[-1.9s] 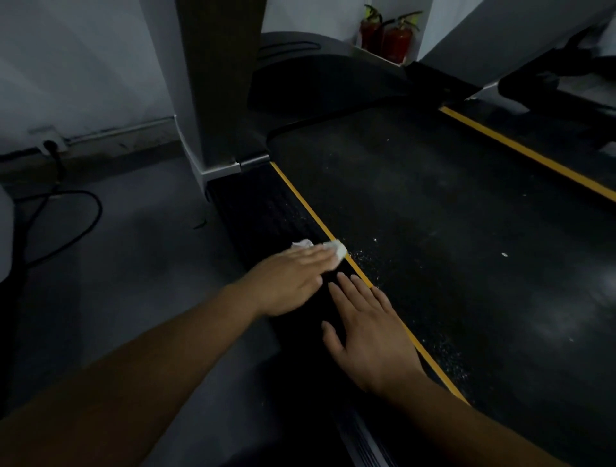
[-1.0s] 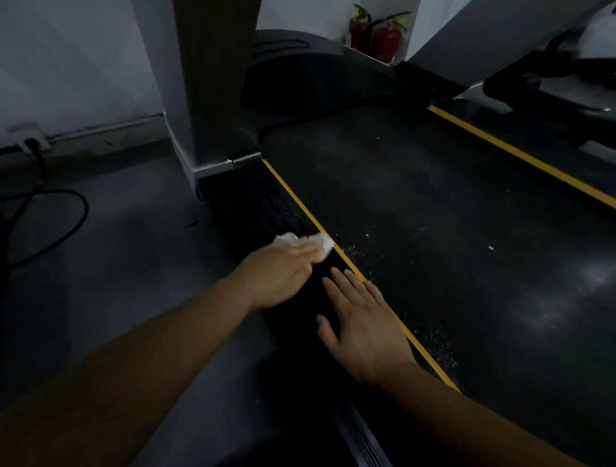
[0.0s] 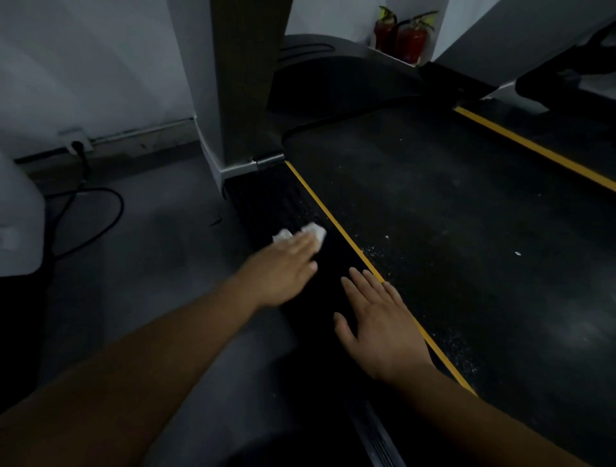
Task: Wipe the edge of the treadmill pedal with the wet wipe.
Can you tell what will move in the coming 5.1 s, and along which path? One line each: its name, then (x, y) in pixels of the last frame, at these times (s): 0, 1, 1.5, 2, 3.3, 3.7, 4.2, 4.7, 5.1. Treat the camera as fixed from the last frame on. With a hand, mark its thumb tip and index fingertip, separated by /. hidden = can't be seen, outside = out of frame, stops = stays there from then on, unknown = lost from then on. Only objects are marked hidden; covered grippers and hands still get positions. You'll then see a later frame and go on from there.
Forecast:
white wet wipe: (303, 236) (327, 243) (319, 271) (312, 277) (308, 224) (296, 243) (302, 235) (304, 226) (302, 216)
left hand: (318, 261)/(317, 231) (329, 263)/(342, 240) (320, 295)/(343, 272) (298, 282)/(307, 255) (280, 254)/(278, 221) (284, 257)/(278, 222) (287, 258)/(281, 225) stops
right hand: (336, 311)/(342, 269) (335, 309)/(341, 270) (335, 313)/(337, 264) (325, 309)/(329, 265) (282, 247)/(302, 222) (297, 263)/(298, 240) (296, 253)/(302, 251) (300, 249)/(306, 224) (291, 237)/(300, 212)

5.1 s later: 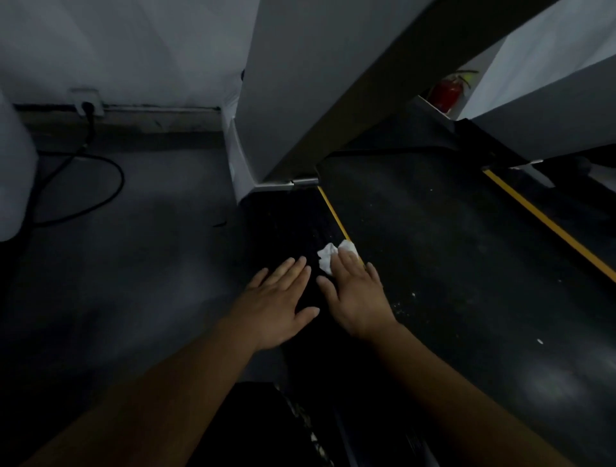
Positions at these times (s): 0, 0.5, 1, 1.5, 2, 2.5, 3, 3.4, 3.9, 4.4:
white wet wipe: (335, 256) (333, 273) (331, 265) (330, 264) (333, 246) (316, 244) (336, 247) (348, 285) (335, 280) (335, 266)
left hand: (316, 305)/(307, 261) (320, 314)/(299, 254) (319, 311)/(303, 262) (318, 308)/(306, 265) (334, 311)/(309, 261) (334, 316)/(304, 249) stops
right hand: (321, 278)/(332, 251) (333, 306)/(329, 271) (335, 288)/(331, 278) (331, 297)/(323, 269) (338, 270)/(331, 246) (314, 276)/(306, 252) (344, 271)/(335, 248) (359, 302)/(345, 286) (350, 289)/(336, 264) (332, 283)/(338, 254)

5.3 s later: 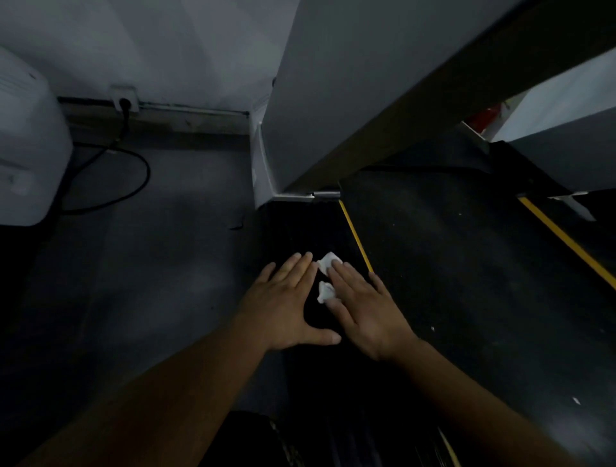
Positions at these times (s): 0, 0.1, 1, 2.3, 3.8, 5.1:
white wet wipe: (328, 276) (332, 258) (314, 250) (342, 235) (307, 238) (310, 246)
left hand: (338, 337)/(315, 258) (338, 335)/(314, 257) (337, 332)/(303, 256) (327, 334)/(313, 260) (329, 329)/(305, 257) (327, 317)/(305, 240)
right hand: (329, 298)/(330, 264) (332, 276)/(336, 248) (316, 277)/(312, 248) (330, 252)/(339, 230) (313, 243)/(306, 225) (313, 259)/(308, 234)

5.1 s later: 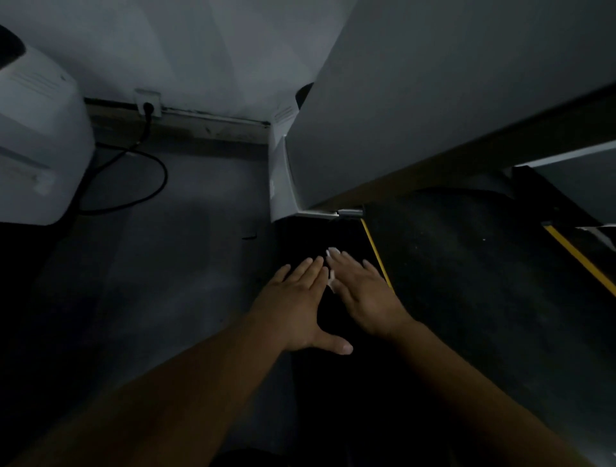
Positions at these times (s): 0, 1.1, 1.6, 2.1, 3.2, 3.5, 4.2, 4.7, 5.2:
white wet wipe: (332, 267) (342, 238) (340, 228) (332, 235) (359, 328) (352, 367) (382, 326) (387, 376) outside
left hand: (350, 346)/(328, 260) (347, 335)/(325, 251) (344, 331)/(326, 250) (347, 312)/(326, 237) (340, 382)/(329, 281) (344, 415)/(333, 298) (353, 409)/(344, 293) (353, 428)/(348, 312) outside/(396, 384)
right hand: (336, 281)/(330, 254) (336, 261)/(333, 244) (334, 244)/(334, 245) (333, 242)/(333, 227) (373, 356)/(364, 318) (360, 405)/(356, 354) (377, 348)/(392, 322) (383, 409)/(396, 372) outside

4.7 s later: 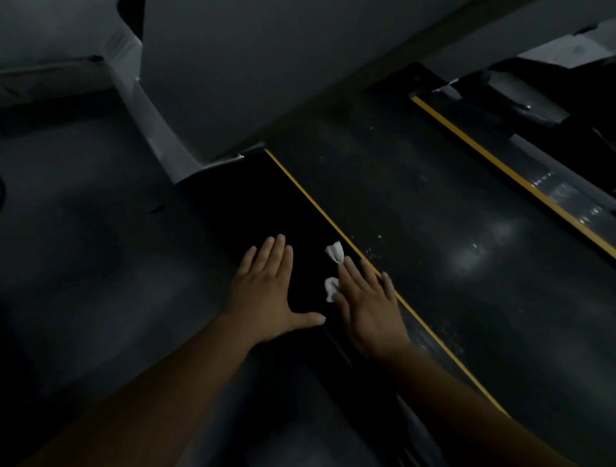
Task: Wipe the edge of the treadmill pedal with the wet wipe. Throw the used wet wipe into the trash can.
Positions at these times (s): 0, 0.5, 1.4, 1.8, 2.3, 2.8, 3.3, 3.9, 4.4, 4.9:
white wet wipe: (334, 270) (374, 335) (387, 322) (392, 357) (427, 398) (420, 418) outside outside hidden hidden
left hand: (324, 315)/(287, 238) (359, 351)/(341, 271) (379, 382)/(377, 298) (380, 389)/(378, 299) (381, 391)/(377, 302) (417, 434)/(407, 343) outside/(547, 404) unknown
right hand: (339, 293)/(339, 263) (379, 364)/(379, 329) (390, 348)/(389, 310) (395, 393)/(393, 345) (429, 434)/(425, 389) (411, 450)/(419, 405) outside unknown

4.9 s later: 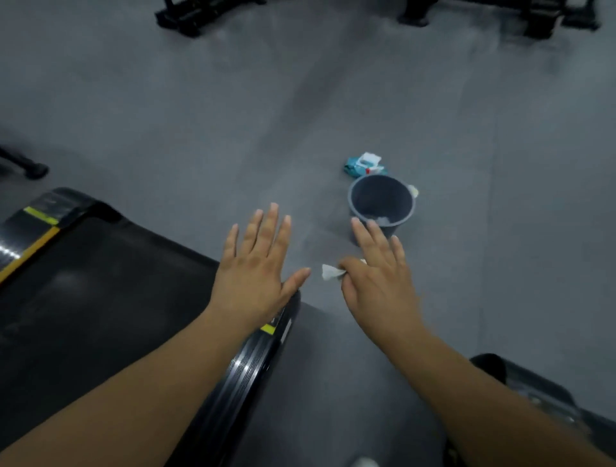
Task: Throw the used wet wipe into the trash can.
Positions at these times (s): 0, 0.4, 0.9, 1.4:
white wet wipe: (333, 272) (439, 163) (416, 116) (388, 161)
left hand: (304, 267)/(281, 218) (419, 144)/(374, 110) (402, 92)/(380, 76) (372, 146)/(361, 128)
right hand: (345, 281)/(342, 279) (456, 175)/(447, 164) (427, 126)/(424, 115) (395, 173)/(391, 160)

